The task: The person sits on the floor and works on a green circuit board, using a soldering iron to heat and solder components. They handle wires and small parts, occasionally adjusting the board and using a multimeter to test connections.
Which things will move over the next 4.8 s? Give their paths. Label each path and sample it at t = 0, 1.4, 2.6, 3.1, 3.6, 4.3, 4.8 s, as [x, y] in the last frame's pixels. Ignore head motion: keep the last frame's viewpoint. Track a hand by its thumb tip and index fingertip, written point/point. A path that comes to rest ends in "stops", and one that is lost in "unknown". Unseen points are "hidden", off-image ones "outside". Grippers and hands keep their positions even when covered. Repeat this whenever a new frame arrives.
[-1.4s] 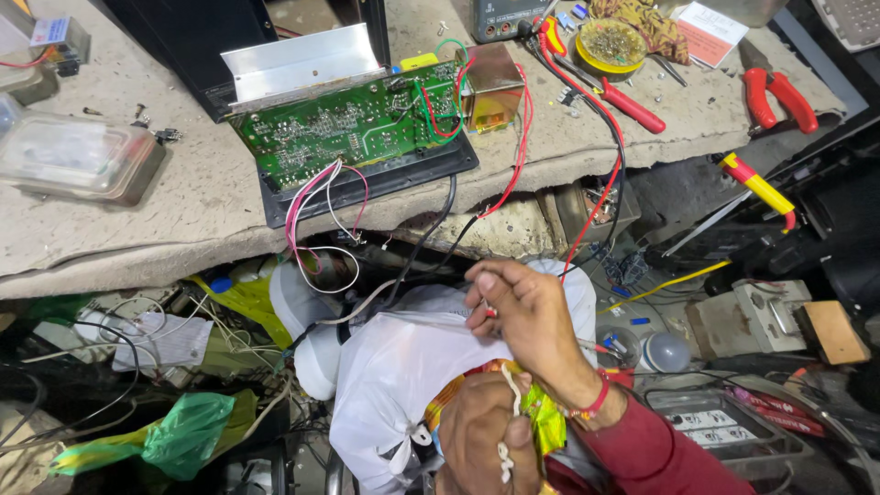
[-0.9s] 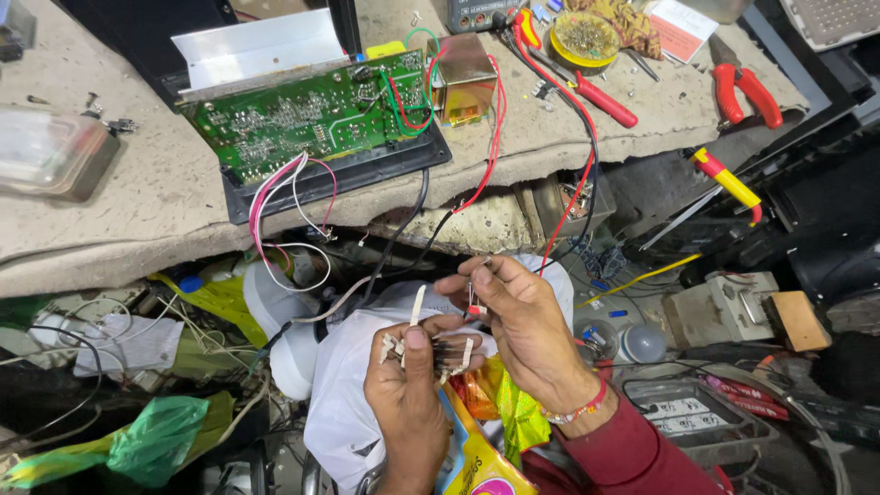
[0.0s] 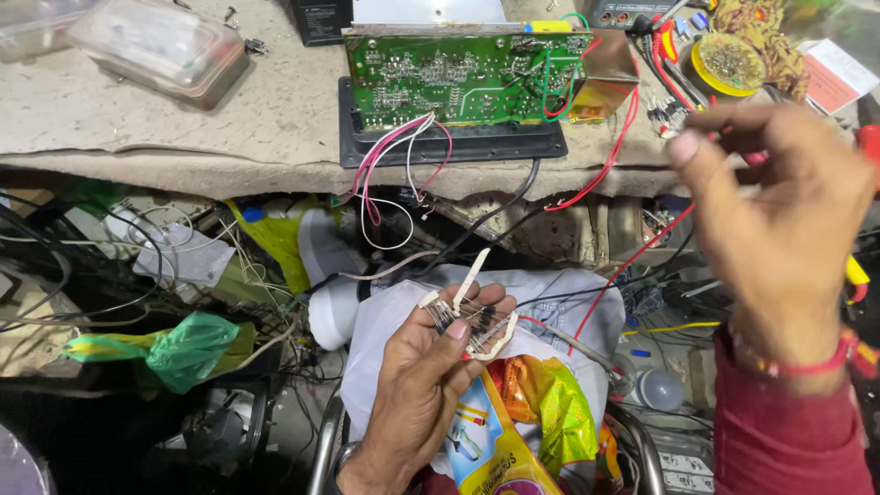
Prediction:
white plastic bag: [461, 351] [461, 351] [447, 365] [426, 377] [377, 322] [391, 326] [407, 305]
long taped strip of diodes: [470, 319] [453, 330] hidden hidden hidden hidden hidden
yellow soldering iron packet: [492, 447] [492, 447] outside outside [419, 434] [352, 341] hidden
left hand: [461, 325]/[477, 293] [443, 319]/[451, 290] [428, 414]/[396, 358] [397, 490]/[394, 420] [366, 438]/[373, 397] [363, 400]/[374, 370] [469, 346]/[489, 321]
right hand: [689, 169]/[700, 150] [503, 369]/[494, 318] [445, 427]/[455, 411] [567, 425]/[578, 379] [446, 430]/[459, 393] [478, 436]/[509, 379] [668, 481]/[727, 422]

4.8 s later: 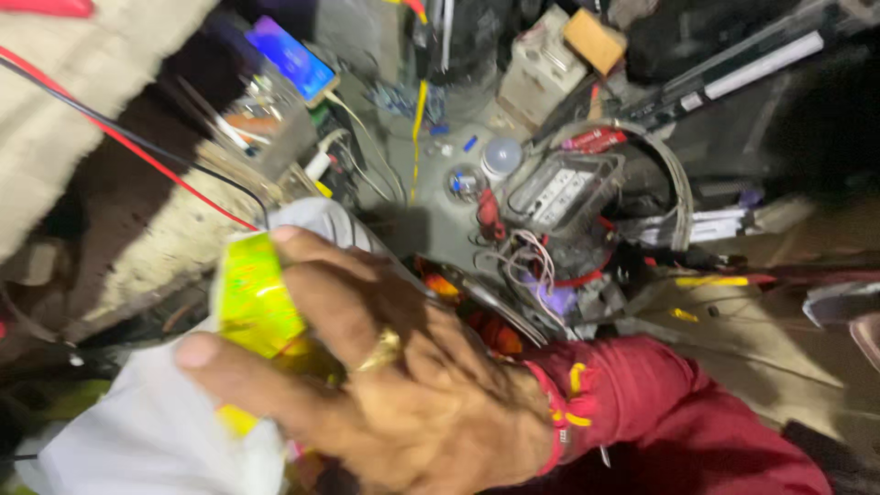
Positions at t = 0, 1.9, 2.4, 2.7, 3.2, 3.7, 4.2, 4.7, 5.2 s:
white plastic bag: [158, 419] [493, 112] [480, 108] [469, 113] stops
right hand: [317, 438]/[257, 368] [518, 87]/[515, 88] [449, 126]/[460, 117] [452, 158]/[461, 144] [399, 224]/[402, 213] [376, 107]/[377, 75] outside outside outside

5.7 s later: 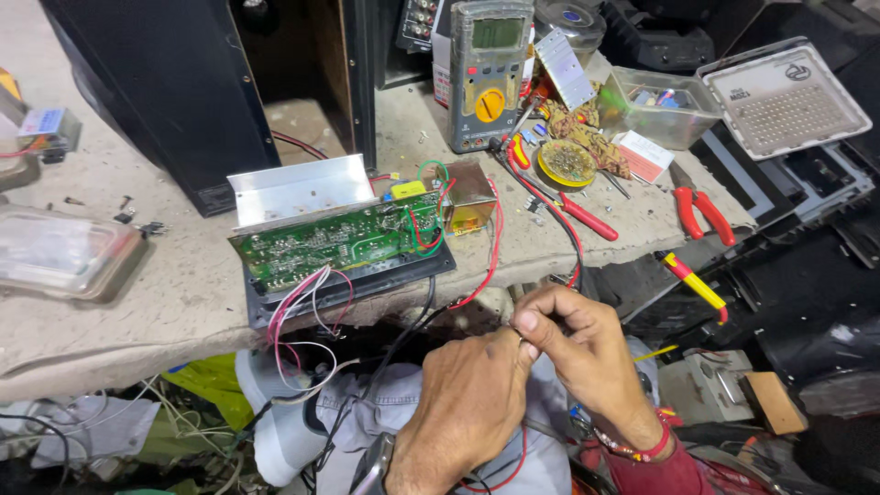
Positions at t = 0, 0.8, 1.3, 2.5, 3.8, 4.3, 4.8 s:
small taped piece of diodes: [529, 329] [507, 373] [495, 385] hidden hidden hidden hidden
left hand: [531, 345]/[515, 356] [519, 392]/[496, 395] [500, 409]/[483, 404] [558, 217]/[552, 208] [510, 159]/[510, 158] [541, 146]/[541, 147] [566, 312]/[541, 309]
right hand: [522, 320]/[518, 327] [527, 368]/[511, 360] [505, 385]/[499, 378] [600, 419]/[608, 420] [572, 391]/[582, 385] [572, 366]/[577, 360] [619, 342]/[613, 342]

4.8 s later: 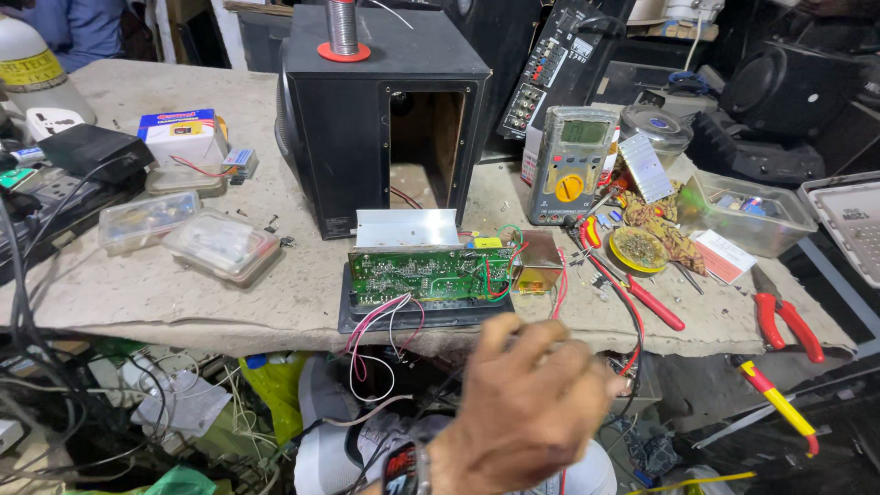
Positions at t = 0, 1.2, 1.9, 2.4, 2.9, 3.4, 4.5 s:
yellow and red soldering iron: [775, 399] [822, 459] [625, 416] [613, 399] [624, 401] [680, 416] [670, 418]
green transformer wire: [498, 292] [498, 292] [495, 284] [495, 285] [496, 285] [502, 315] [501, 315]
left hand: [625, 387]/[601, 379] [464, 282]/[451, 264] [479, 285]/[471, 280] [480, 286]/[472, 281] [478, 285]/[470, 280] [502, 354]/[495, 343] [464, 279]/[454, 260]
right hand: [693, 462]/[686, 461] [864, 437]/[850, 426] [615, 413]/[644, 398] [615, 398]/[638, 383] [626, 406]/[642, 385] [700, 436]/[696, 409] [693, 438]/[682, 407]

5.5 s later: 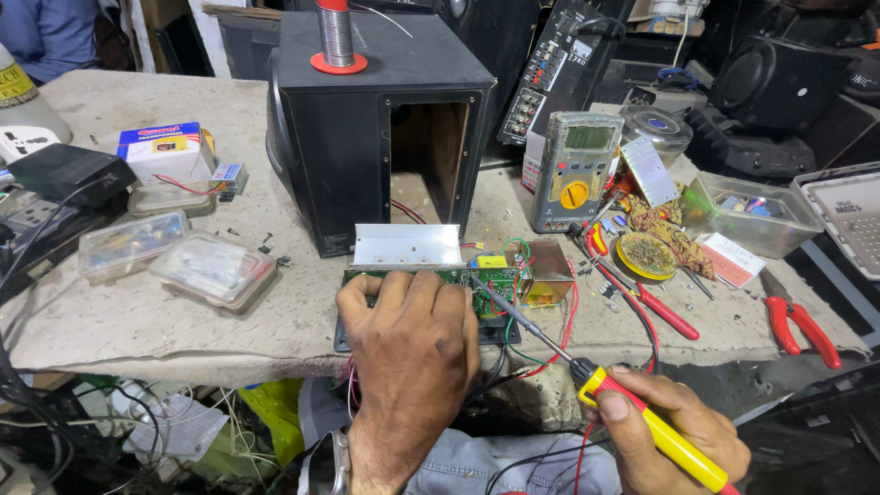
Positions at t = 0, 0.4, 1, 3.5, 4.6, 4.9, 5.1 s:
yellow and red soldering iron: [626, 406] [613, 409] [606, 396] [721, 431] [654, 419] [641, 403] [640, 399]
left hand: [465, 301]/[458, 308] [467, 303]/[457, 302] [469, 297]/[457, 294] [258, 314]/[263, 308] [484, 328]/[469, 323] [484, 310]/[473, 305] [490, 311]/[478, 304]
right hand: [612, 392]/[620, 373] [598, 399]/[614, 376] [586, 392]/[601, 369] [725, 416]/[705, 416] [655, 414]/[653, 404] [638, 390]/[640, 376] [634, 389]/[639, 376]

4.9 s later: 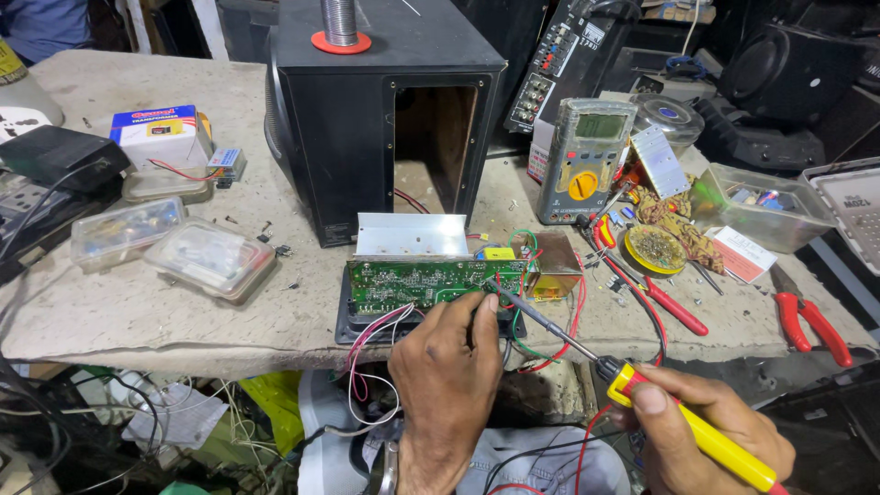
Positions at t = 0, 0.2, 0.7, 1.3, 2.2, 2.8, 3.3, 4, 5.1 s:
yellow and red soldering iron: [652, 399] [651, 395] [669, 385] [666, 384] [752, 441] [813, 479] [792, 488] [758, 484] [622, 396]
short red transformer wire: [500, 289] [500, 289] [499, 287] [502, 286] [537, 306] [528, 323] stops
left hand: [492, 301]/[481, 296] [498, 302]/[486, 295] [501, 300]/[493, 294] [505, 302]/[496, 293] [553, 344]/[546, 333] [471, 334]/[463, 321] [476, 302]/[474, 298] [506, 322]/[457, 280] [473, 302]/[458, 285]
right hand: [649, 385]/[650, 372] [645, 384]/[650, 371] [673, 376]/[672, 366] [667, 377]/[671, 363] [778, 454]/[761, 422] [811, 441]/[770, 427] [807, 459]/[750, 452] [770, 459]/[725, 461] [618, 386]/[618, 368]

